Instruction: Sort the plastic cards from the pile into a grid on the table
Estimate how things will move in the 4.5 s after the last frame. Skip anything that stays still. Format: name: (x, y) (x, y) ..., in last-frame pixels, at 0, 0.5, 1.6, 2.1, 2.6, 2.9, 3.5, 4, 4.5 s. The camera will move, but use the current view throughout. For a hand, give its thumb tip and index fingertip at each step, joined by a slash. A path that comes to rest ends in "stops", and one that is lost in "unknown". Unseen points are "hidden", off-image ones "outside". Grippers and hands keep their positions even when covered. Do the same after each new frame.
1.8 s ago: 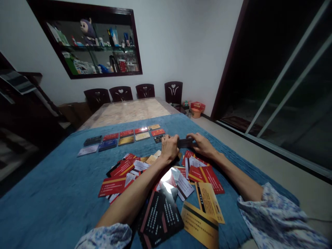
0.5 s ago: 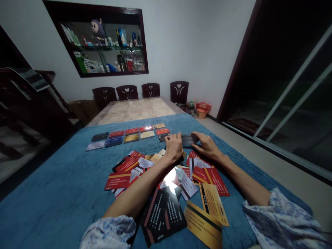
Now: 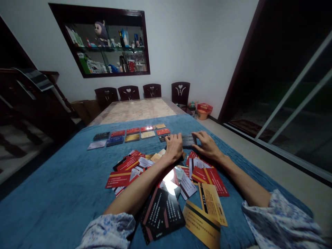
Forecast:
silver-grey plastic card: (189, 140) (187, 141) (161, 145) (141, 147) (123, 149) (112, 149) (95, 149) (93, 147) (96, 147)
left hand: (179, 145)/(181, 138) (178, 147)/(180, 139) (153, 152)/(157, 144) (133, 154)/(138, 144) (115, 156)/(121, 146) (104, 157)/(111, 147) (87, 156)/(96, 147) (86, 154)/(93, 149) (88, 154)/(95, 151)
right hand: (193, 144)/(190, 134) (192, 144)/(189, 135) (169, 150)/(166, 141) (151, 151)/(148, 142) (134, 153)/(132, 144) (123, 154)/(122, 145) (105, 152)/(106, 145) (101, 151)/(103, 146) (105, 149)/(106, 146)

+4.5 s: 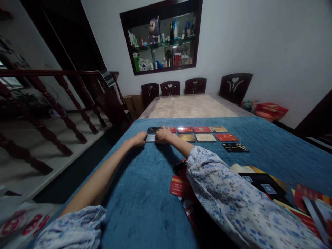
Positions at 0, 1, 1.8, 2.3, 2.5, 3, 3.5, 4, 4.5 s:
left hand: (143, 142)/(147, 141) (143, 143)/(150, 132) (166, 141)/(169, 142) (207, 148)/(211, 150) (224, 151)/(228, 154) (268, 163)/(274, 168) (307, 201)/(328, 207) outside (300, 196)/(300, 193)
right hand: (157, 141)/(157, 138) (157, 141)/(157, 135) (171, 136)/(171, 135) (210, 140)/(209, 139) (231, 141)/(230, 142) (286, 160)/(288, 162) outside outside outside/(313, 189)

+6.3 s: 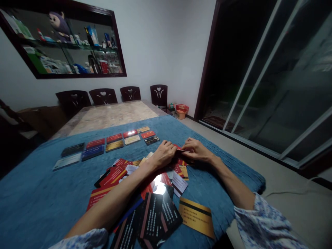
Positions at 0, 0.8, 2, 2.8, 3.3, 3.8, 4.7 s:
gold card with black patterned stripe: (180, 152) (179, 151) (177, 147) (176, 147) (175, 146) (175, 146) (172, 146)
left hand: (174, 152)/(174, 153) (170, 148)/(173, 150) (167, 147)/(173, 143) (167, 149)/(173, 144) (166, 146)/(170, 143) (167, 150)/(170, 144) (164, 151)/(165, 146)
right hand: (182, 153)/(180, 153) (183, 149)/(181, 151) (182, 145)/(181, 147) (182, 149)/(177, 143) (180, 150)/(176, 140) (180, 150)/(176, 140) (177, 150)/(173, 141)

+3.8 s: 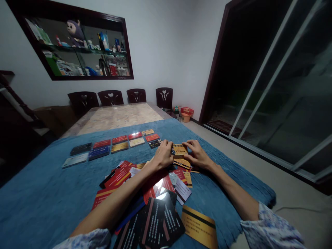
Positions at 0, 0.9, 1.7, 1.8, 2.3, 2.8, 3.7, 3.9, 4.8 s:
gold card with black patterned stripe: (179, 150) (177, 150) (163, 139) (161, 138) (154, 131) (150, 129) stops
left hand: (171, 155)/(174, 148) (168, 155)/(170, 150) (156, 147)/(157, 143) (154, 146)/(155, 142) (148, 139)/(148, 136) (145, 136)/(145, 133) (144, 137)/(144, 136) (144, 137)/(145, 135) (144, 136)/(146, 132)
right hand: (184, 155)/(180, 144) (181, 154)/(177, 145) (169, 145)/(166, 140) (167, 143)/(165, 139) (159, 136)/(159, 134) (156, 133)/(154, 131) (154, 134)/(152, 133) (153, 135)/(151, 133) (152, 133)/(149, 130)

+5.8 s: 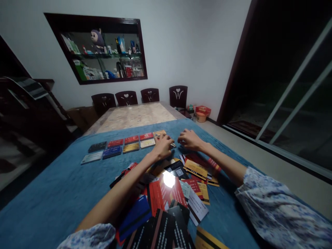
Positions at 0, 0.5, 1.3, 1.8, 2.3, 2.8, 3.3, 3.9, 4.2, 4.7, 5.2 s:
red plastic card: hidden hidden hidden (192, 156) (191, 157) (192, 156) (189, 152) (190, 151) (189, 150) stops
left hand: (169, 149)/(175, 144) (187, 159)/(192, 158) (187, 162)/(192, 160) (184, 160)/(185, 160) (180, 161)/(186, 160) (180, 160)/(185, 158) (178, 155)/(182, 155) (176, 152)/(184, 145) (177, 152)/(183, 145) (177, 152)/(182, 147) (179, 151)/(181, 146)
right hand: (182, 143)/(179, 144) (196, 152)/(193, 153) (195, 157)/(193, 157) (195, 161)/(192, 158) (193, 164)/(191, 157) (193, 160)/(192, 159) (196, 150)/(194, 154) (198, 148)/(192, 147) (199, 151)/(191, 146) (196, 153)/(190, 145) (196, 153)/(190, 143)

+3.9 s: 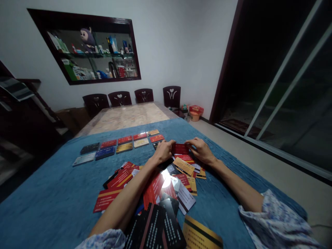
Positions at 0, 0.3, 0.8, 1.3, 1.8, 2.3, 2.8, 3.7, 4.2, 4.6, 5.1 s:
red plastic card: (181, 149) (180, 148) (180, 148) (180, 146) (179, 146) (178, 147) (174, 147) (153, 149) (139, 148) (132, 145) (126, 141)
left hand: (169, 150)/(176, 144) (170, 150)/(175, 144) (169, 151)/(174, 146) (171, 149)/(173, 144) (171, 152)/(173, 144) (171, 153)/(172, 146) (167, 153)/(167, 147) (144, 157)/(147, 151) (131, 156)/(134, 150) (123, 152)/(127, 147) (119, 147)/(122, 144)
right hand: (188, 145)/(183, 145) (189, 148)/(182, 144) (187, 150)/(181, 144) (187, 151)/(181, 141) (185, 150)/(181, 141) (184, 151)/(180, 142) (179, 152)/(175, 144) (159, 154)/(156, 147) (147, 152)/(145, 146) (138, 148)/(138, 144) (132, 144)/(132, 139)

